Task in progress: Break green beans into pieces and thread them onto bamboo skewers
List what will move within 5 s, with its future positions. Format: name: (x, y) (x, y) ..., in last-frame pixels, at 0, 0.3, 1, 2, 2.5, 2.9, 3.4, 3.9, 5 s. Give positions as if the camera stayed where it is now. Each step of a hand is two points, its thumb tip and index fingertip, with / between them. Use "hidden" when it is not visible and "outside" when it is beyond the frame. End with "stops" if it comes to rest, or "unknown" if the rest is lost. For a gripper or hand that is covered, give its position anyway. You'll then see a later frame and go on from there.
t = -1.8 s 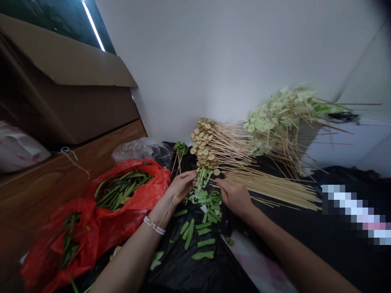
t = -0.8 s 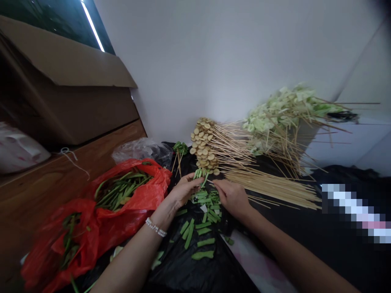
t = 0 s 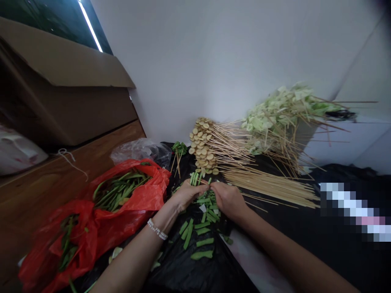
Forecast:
bamboo skewer with many bean pieces: (229, 193) (230, 192) (230, 194) (232, 194) (232, 194) (237, 187) (236, 189) (233, 191) (234, 192)
green bean piece: (195, 178) (197, 175) (195, 176) (201, 179) (202, 180) (201, 184) (200, 183) (196, 172) (195, 174)
left hand: (210, 187)/(208, 185) (204, 180)/(203, 179) (206, 182)/(204, 182) (199, 174)/(202, 175) (202, 178)/(202, 178) (204, 187)/(202, 185) (202, 188)/(201, 186) (198, 174)/(195, 172) (196, 173)/(195, 171)
right hand: (214, 189)/(211, 192) (215, 189)/(212, 190) (215, 189)/(211, 189) (216, 187)/(212, 189) (216, 188)/(212, 189) (221, 181)/(218, 182) (220, 181)/(217, 182) (218, 185)/(214, 185) (218, 186)/(215, 187)

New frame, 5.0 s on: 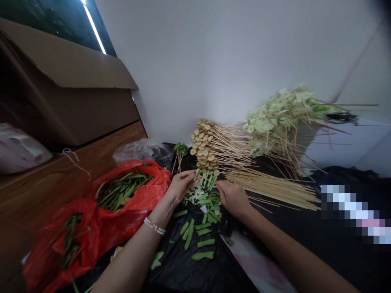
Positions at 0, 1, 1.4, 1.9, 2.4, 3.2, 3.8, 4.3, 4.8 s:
green bean piece: (197, 174) (200, 176) (201, 177) (206, 171) (206, 172) (207, 172) (203, 175) (202, 176) (203, 178)
left hand: (197, 174)/(196, 172) (200, 178)/(197, 175) (201, 178)/(198, 175) (202, 178)/(205, 183) (200, 179)/(200, 181) (205, 198)/(203, 195) (196, 173)/(195, 172) (196, 174)/(195, 172) (198, 176)/(196, 173)

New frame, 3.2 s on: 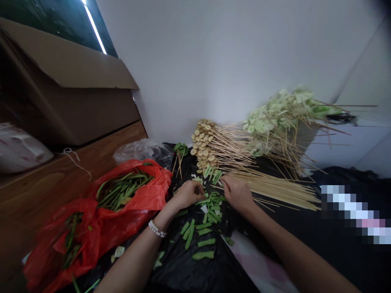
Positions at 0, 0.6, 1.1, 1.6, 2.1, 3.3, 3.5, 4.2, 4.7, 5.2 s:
bamboo skewer with many bean pieces: (239, 190) (234, 192) (234, 192) (234, 194) (234, 194) (234, 194) (234, 194) (235, 191) (223, 189) (209, 183)
green bean piece: (207, 172) (203, 175) (203, 176) (203, 178) (203, 178) (205, 178) (205, 179) (208, 172) (195, 168) (183, 162)
left hand: (205, 198)/(204, 195) (196, 173)/(196, 172) (197, 174)/(196, 172) (198, 176)/(197, 173) (199, 176)/(197, 175) (202, 179)/(198, 176) (202, 180)/(199, 177) (201, 175)/(202, 183) (201, 175)/(198, 178) (188, 166)/(188, 169)
right hand: (223, 182)/(220, 182) (219, 185)/(215, 186) (218, 186)/(214, 188) (218, 188)/(215, 191) (218, 188)/(216, 192) (218, 188)/(215, 191) (218, 189)/(214, 192) (221, 181)/(218, 185) (217, 186)/(210, 186) (223, 194)/(225, 202)

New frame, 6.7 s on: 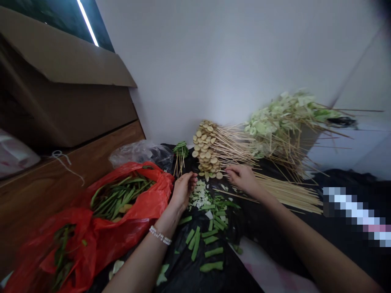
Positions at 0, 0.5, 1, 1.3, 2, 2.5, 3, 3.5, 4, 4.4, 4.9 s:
bamboo skewer: (247, 199) (251, 198) (247, 191) (245, 189) (237, 191) (242, 190) (242, 194) (240, 194) (240, 195) stops
short green bean piece: hidden hidden hidden (212, 202) (209, 188) (202, 183) (212, 190) (209, 181) (203, 175) stops
left hand: (194, 173)/(197, 176) (206, 178)/(207, 181) (217, 194)/(215, 197) (213, 210)/(214, 205) (218, 188)/(215, 185) (204, 175)/(210, 182) (215, 190)/(215, 194) (212, 185)/(212, 185) (205, 179)/(203, 176) stops
right hand: (228, 172)/(224, 174) (231, 191)/(231, 194) (229, 187)/(225, 184) (229, 188)/(223, 184) (219, 187)/(218, 186) (224, 184)/(222, 189) (223, 186)/(222, 190) (223, 186)/(218, 184) (223, 187)/(217, 186) (224, 188)/(218, 186) (224, 190)/(218, 189)

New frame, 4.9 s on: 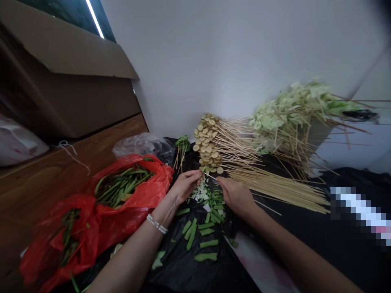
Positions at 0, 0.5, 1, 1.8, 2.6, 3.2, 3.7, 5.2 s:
flat green bean segment: (183, 212) (183, 212) (183, 212) (183, 212) (183, 212) (183, 211) (192, 188) (203, 172)
short green bean piece: (203, 172) (205, 173) (208, 175) (208, 176) (210, 188) (210, 190) (207, 188) (211, 174)
left hand: (203, 174)/(202, 172) (205, 176)/(205, 174) (208, 179)/(208, 177) (205, 177)/(205, 183) (201, 194)/(199, 195) (182, 215)/(180, 210) (196, 192)/(198, 188) (203, 172)/(203, 169)
right hand: (222, 185)/(216, 183) (222, 185)/(217, 187) (219, 185)/(217, 189) (220, 184)/(218, 186) (221, 195)/(217, 194) (221, 195)/(217, 194) (220, 194)/(217, 194) (223, 184)/(219, 182)

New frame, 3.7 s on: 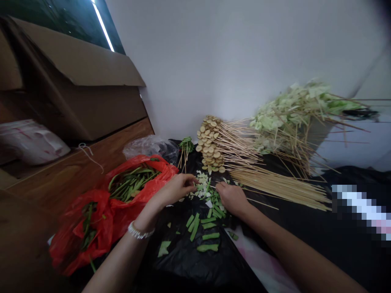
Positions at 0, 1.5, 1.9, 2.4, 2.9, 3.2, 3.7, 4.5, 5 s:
bamboo skewer: (239, 196) (241, 188) (240, 189) (237, 188) (238, 188) (238, 188) (238, 189) (235, 189) (235, 191)
flat green bean segment: (194, 186) (205, 171) (205, 171) (202, 172) (204, 173) (205, 174) (206, 173) (207, 171) (207, 176)
short green bean piece: (209, 186) (212, 173) (212, 172) (210, 171) (210, 171) (209, 171) (210, 171) (209, 170) (210, 173)
left hand: (198, 188)/(200, 186) (205, 170)/(205, 168) (207, 172)/(206, 171) (203, 170)/(202, 168) (203, 171)/(202, 169) (204, 172)/(203, 170) (206, 173)/(205, 170) (208, 174)/(207, 174) (213, 178)/(211, 176)
right hand: (221, 191)/(218, 192) (223, 182)/(220, 180) (223, 182)/(219, 181) (221, 181)/(218, 180) (223, 182)/(221, 184) (223, 182)/(221, 184) (222, 181)/(220, 185) stops

